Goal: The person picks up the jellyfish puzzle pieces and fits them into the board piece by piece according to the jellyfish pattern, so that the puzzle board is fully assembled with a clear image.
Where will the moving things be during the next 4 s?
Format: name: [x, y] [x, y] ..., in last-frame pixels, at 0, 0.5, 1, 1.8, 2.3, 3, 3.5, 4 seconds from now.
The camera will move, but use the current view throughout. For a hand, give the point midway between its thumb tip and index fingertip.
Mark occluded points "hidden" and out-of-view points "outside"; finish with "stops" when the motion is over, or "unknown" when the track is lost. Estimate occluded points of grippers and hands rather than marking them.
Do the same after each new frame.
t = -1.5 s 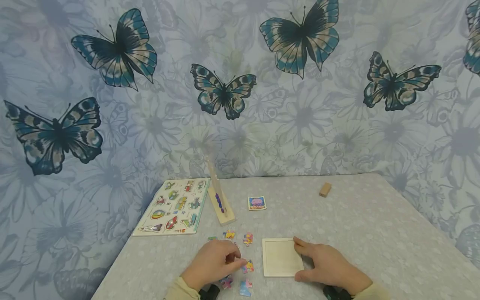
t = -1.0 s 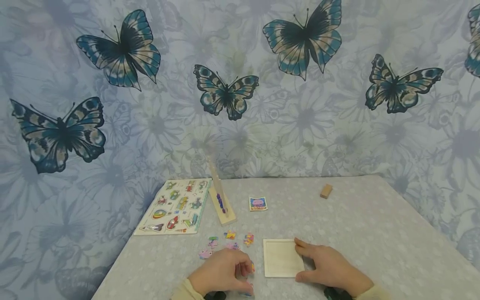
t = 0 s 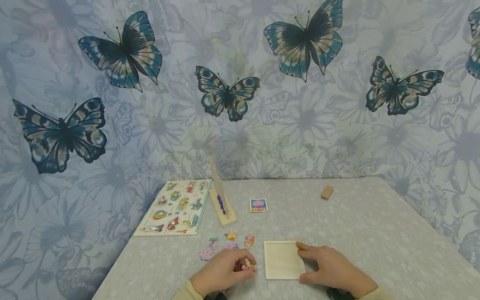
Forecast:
blue corner puzzle piece with pink spot: [247, 265] [244, 263] [246, 262] [279, 256] [291, 253] [294, 248] stops
left hand: [248, 272] [248, 266] [247, 263] [272, 253] [281, 252] [284, 251] [282, 250] [221, 232]

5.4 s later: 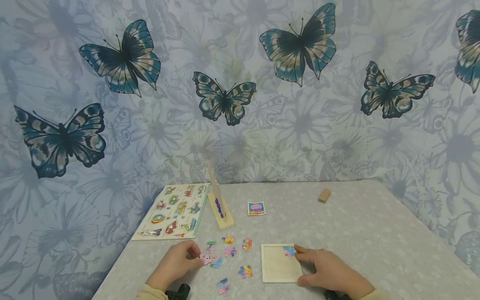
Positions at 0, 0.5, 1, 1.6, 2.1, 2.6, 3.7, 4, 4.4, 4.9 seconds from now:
pink jellyfish face puzzle piece: [205, 259] [207, 260] [204, 259] [222, 247] [266, 250] [277, 250] [279, 250] [276, 242] [275, 240] [277, 245]
left hand: [195, 258] [195, 258] [193, 258] [215, 244] [257, 249] [266, 248] [269, 247] [269, 236] [270, 240] [272, 239]

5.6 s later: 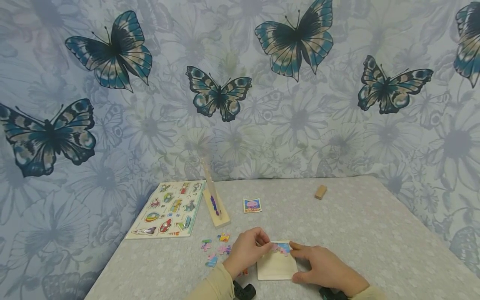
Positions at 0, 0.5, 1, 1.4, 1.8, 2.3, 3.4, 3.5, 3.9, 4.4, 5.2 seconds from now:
left hand: [265, 244] [266, 244] [265, 243] [269, 245] [274, 250] [268, 251] [260, 233] [253, 227] [213, 234] [199, 242] [196, 248]

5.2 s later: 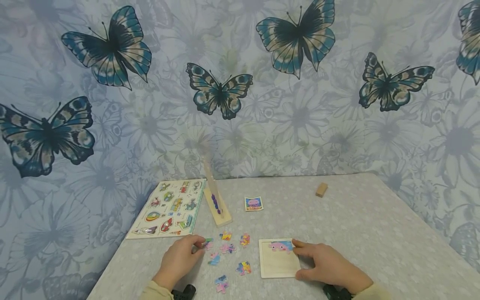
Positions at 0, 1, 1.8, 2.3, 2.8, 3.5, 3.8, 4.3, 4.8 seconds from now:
left hand: [199, 247] [205, 248] [205, 244] [206, 243] [206, 242] [220, 270] [221, 275] [215, 252] [214, 260]

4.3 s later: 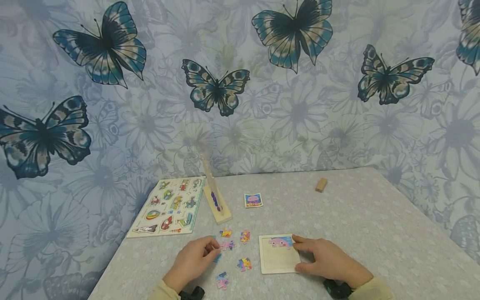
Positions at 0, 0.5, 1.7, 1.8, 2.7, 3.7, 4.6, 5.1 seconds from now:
light blue corner puzzle piece with pink edge: [217, 257] [217, 256] [215, 256] [216, 255] [217, 250] [264, 246] stops
left hand: [215, 250] [214, 257] [212, 257] [211, 258] [209, 251] [254, 247] [260, 246] [262, 250]

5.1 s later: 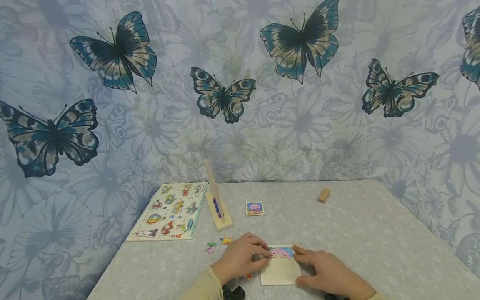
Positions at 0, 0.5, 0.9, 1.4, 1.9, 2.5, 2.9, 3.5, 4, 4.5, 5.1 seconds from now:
blue and purple puzzle piece: [223, 288] [223, 288] [223, 288] [223, 288] [223, 288] [222, 287] [225, 279] [226, 272] stops
left hand: [264, 258] [267, 260] [266, 253] [225, 214] [221, 254] [220, 285] [220, 284] [220, 274] stops

